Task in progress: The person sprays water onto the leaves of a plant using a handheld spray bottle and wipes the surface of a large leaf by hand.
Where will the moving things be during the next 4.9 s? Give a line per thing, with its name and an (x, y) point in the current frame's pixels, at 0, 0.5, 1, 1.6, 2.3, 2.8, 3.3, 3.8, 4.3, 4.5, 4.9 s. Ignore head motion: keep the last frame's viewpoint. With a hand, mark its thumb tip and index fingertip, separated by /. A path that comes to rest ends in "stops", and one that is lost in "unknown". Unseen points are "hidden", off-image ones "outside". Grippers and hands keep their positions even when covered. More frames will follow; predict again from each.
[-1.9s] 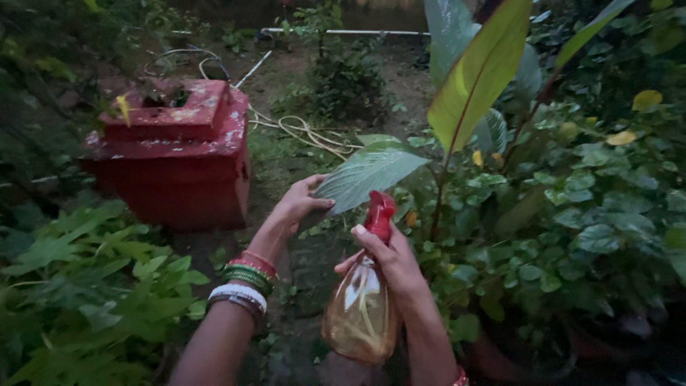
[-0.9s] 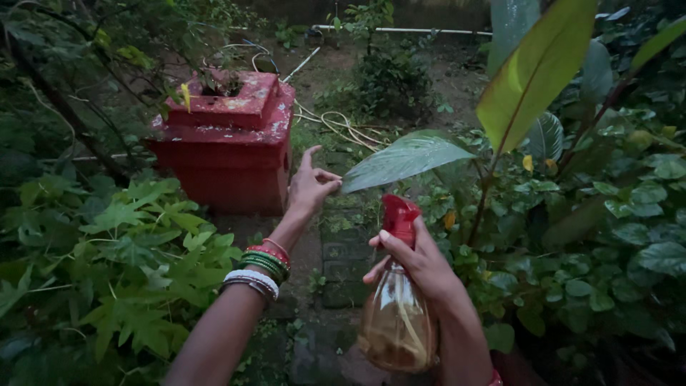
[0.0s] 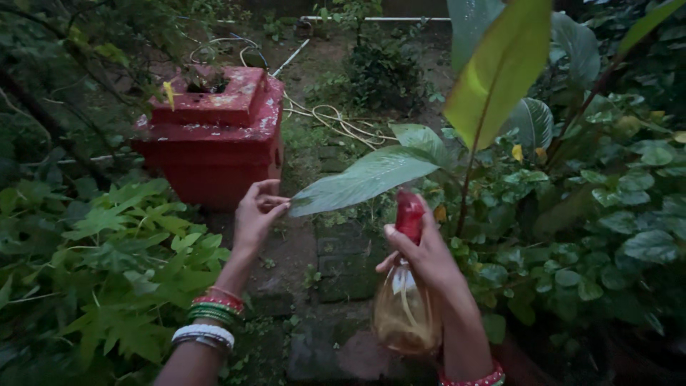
amber spray bottle with red trigger: (406, 281) (420, 288) (409, 290) (380, 273) (389, 281) (384, 304) (369, 314) (395, 303) (409, 299) (391, 303) (375, 310)
large long green leaf: (364, 179) (341, 202) (352, 204) (369, 204) (386, 179) (341, 180) (342, 182) (331, 190) (320, 193) stops
left hand: (286, 204)/(277, 182) (256, 228)/(246, 205) (268, 239)/(267, 227) (292, 251)/(287, 232) (321, 218)/(339, 200) (304, 177)/(314, 165) (303, 178)/(313, 168) (285, 187)/(296, 176) (274, 190)/(282, 179) stops
right hand: (391, 230)/(412, 195) (406, 234)/(427, 204) (395, 245)/(398, 231) (373, 231)/(377, 231) (387, 233)/(390, 227) (363, 248)/(387, 208) (335, 266)/(358, 216) (378, 245)/(406, 215) (394, 242)/(417, 220) (370, 247)/(390, 220) (347, 257)/(364, 224)

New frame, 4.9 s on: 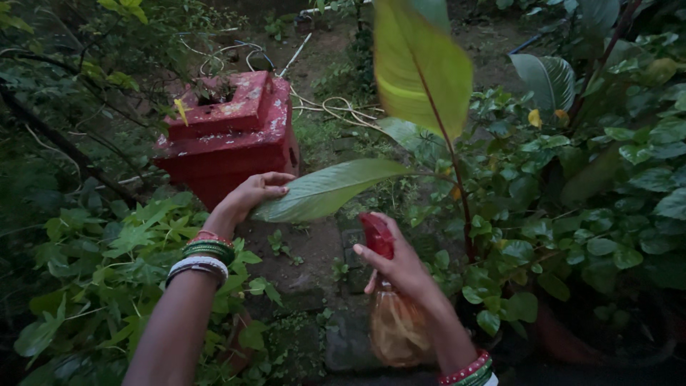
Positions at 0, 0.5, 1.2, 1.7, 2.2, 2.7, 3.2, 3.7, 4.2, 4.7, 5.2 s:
amber spray bottle with red trigger: (393, 297) (423, 284) (383, 304) (371, 319) (400, 299) (421, 284) (421, 288) (438, 286) (496, 301) (583, 291) outside
large long green leaf: (328, 189) (332, 188) (340, 188) (342, 190) (343, 194) (342, 196) (504, 148) stops
left hand: (285, 192)/(293, 180) (288, 191)/(295, 180) (297, 191)/(302, 180) (302, 193)/(309, 183) (300, 195)/(307, 185) (298, 195)/(305, 186) (283, 179)/(294, 177) (307, 181)/(317, 177) (408, 205)/(418, 191) (537, 236)/(550, 254) (647, 260)/(662, 286)
right hand: (358, 248)/(375, 213) (399, 230)/(419, 202) (349, 253)/(367, 219) (324, 278)/(336, 229) (368, 246)/(391, 208) (404, 229)/(430, 201) (395, 234)/(414, 203) (422, 229)/(437, 198) (507, 235)/(528, 205) (638, 229)/(685, 187) outside

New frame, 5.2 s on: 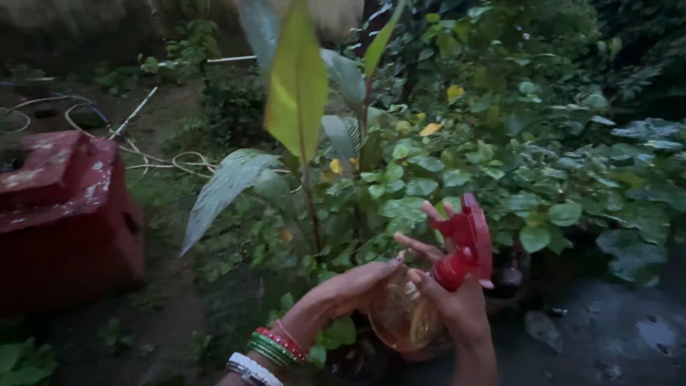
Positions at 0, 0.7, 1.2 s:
amber spray bottle with red trigger: (424, 289) (478, 312) (461, 332)
left hand: (398, 260)/(416, 277) (385, 230)/(389, 222) (372, 222)/(382, 205)
right hand: (412, 269)/(446, 206) (472, 280)/(520, 223) (437, 307)/(461, 234)

